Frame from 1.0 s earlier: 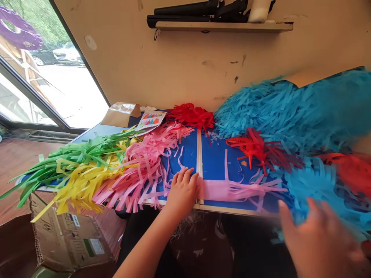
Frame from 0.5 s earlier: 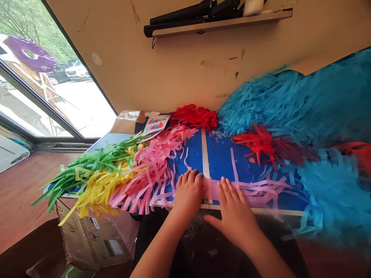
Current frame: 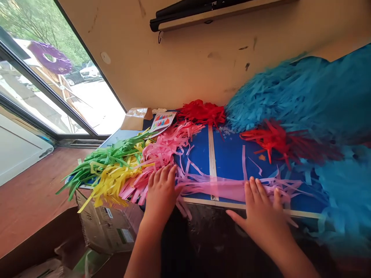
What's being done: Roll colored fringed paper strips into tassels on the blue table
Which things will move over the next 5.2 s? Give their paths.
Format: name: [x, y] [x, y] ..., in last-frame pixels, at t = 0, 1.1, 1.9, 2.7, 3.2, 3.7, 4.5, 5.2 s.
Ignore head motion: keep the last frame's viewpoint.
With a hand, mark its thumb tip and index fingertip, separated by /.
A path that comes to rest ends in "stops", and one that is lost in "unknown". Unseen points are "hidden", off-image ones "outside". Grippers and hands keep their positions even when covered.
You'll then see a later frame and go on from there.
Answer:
pink fringed paper strip: [219, 188] [227, 188] [227, 195] [222, 193] [220, 191] [215, 189] [215, 186] [216, 190]
left hand: [178, 182]/[176, 166] [232, 222]/[222, 182] [220, 206]/[223, 201] [205, 192]/[202, 196] [204, 185]/[200, 189] [187, 177]/[194, 170] [213, 218]/[207, 186] [213, 204]/[206, 193]
right hand: [228, 206]/[246, 182] [228, 203]/[232, 182] [238, 207]/[232, 211] [241, 189]/[242, 197] [242, 190]/[240, 195] [246, 187]/[241, 182] [217, 200]/[221, 179] [229, 193]/[226, 190]

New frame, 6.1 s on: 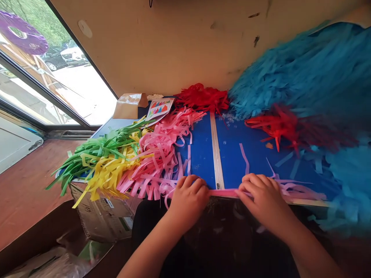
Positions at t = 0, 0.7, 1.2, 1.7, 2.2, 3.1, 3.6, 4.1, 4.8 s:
pink fringed paper strip: [224, 193] [223, 183] [225, 181] [224, 183] [222, 181] [219, 178] [215, 177] stops
left hand: [210, 190]/[207, 193] [201, 182]/[201, 184] [210, 185]/[208, 186] [209, 191]/[212, 190] [206, 183]/[206, 185] [203, 176]/[198, 177] [195, 170]/[195, 168] [239, 217]/[227, 177] [202, 196]/[208, 171]
right hand: [240, 188]/[243, 195] [245, 179]/[246, 184] [244, 185]/[242, 188] [238, 183]/[236, 190] [241, 178]/[241, 187] [238, 174]/[243, 183] [239, 171]/[231, 167] [234, 171]/[228, 168] [211, 199]/[219, 174]

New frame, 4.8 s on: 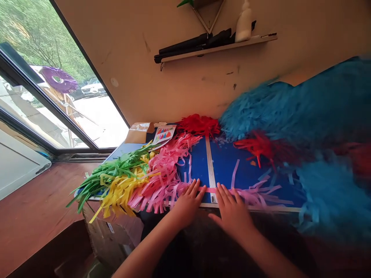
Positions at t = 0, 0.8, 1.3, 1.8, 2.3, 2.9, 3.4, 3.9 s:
pink fringed paper strip: [212, 190] [218, 193] [215, 193] [216, 194] [221, 195] [219, 195] [220, 194] [214, 193]
left hand: [201, 210]/[205, 187] [209, 197]/[210, 195] [211, 194]/[210, 194] [210, 196]/[208, 196] [212, 198]/[212, 200] [200, 196]/[199, 197] [209, 195]/[208, 195] [209, 193]/[206, 194]
right hand: [208, 210]/[215, 188] [225, 194]/[222, 195] [219, 190]/[219, 195] [222, 190]/[223, 195] [223, 191]/[224, 198] [234, 193]/[235, 199] [228, 192]/[229, 197] [221, 189]/[222, 195]

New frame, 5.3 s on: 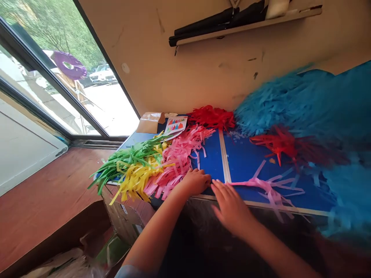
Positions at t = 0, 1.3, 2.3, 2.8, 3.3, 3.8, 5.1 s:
pink fringed paper strip: [223, 184] [233, 189] [230, 196] [225, 201] [242, 215] outside outside
left hand: [209, 183]/[208, 183] [224, 196]/[225, 192] [222, 201]/[220, 197] [222, 204]/[219, 206] [237, 225]/[241, 224] outside/[269, 277] outside
right hand: [216, 197]/[213, 182] [235, 199]/[238, 186] [237, 198]/[237, 196] [236, 200]/[234, 198] [249, 222]/[243, 217] outside/[274, 277] outside

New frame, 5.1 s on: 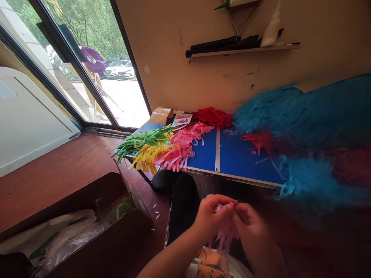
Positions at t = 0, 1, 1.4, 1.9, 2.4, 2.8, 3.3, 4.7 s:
pink fringed paper strip: [227, 216] [228, 196] [206, 184] [216, 197] [235, 206] [238, 210] [239, 218] [240, 220]
left hand: [232, 203]/[234, 202] [226, 195]/[227, 199] [208, 179]/[210, 183] [218, 189]/[219, 196] [236, 202]/[237, 207] [239, 208]/[240, 213] [245, 214]/[245, 219] [246, 219]/[245, 205]
right hand: [230, 207]/[230, 210] [233, 183]/[231, 186] [221, 144]/[219, 145] [227, 185]/[230, 184] [242, 199]/[243, 199] [243, 205]/[244, 205] [247, 211]/[251, 210] [249, 218]/[247, 215]

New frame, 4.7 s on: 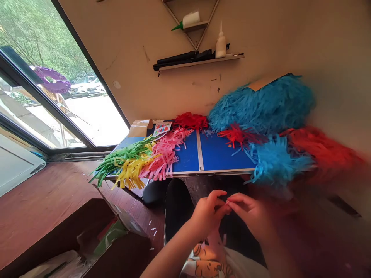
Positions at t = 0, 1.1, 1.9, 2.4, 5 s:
pink fringed paper strip: [223, 208] [224, 209] [226, 213] [229, 216] hidden
left hand: [229, 206]/[227, 194] [225, 208]/[228, 212] [229, 217]/[225, 222] [225, 224]/[222, 232] [141, 151]/[135, 141]
right hand: [229, 204]/[228, 202] [228, 206]/[227, 205] [230, 208]/[230, 216] [237, 209]/[236, 212] unknown

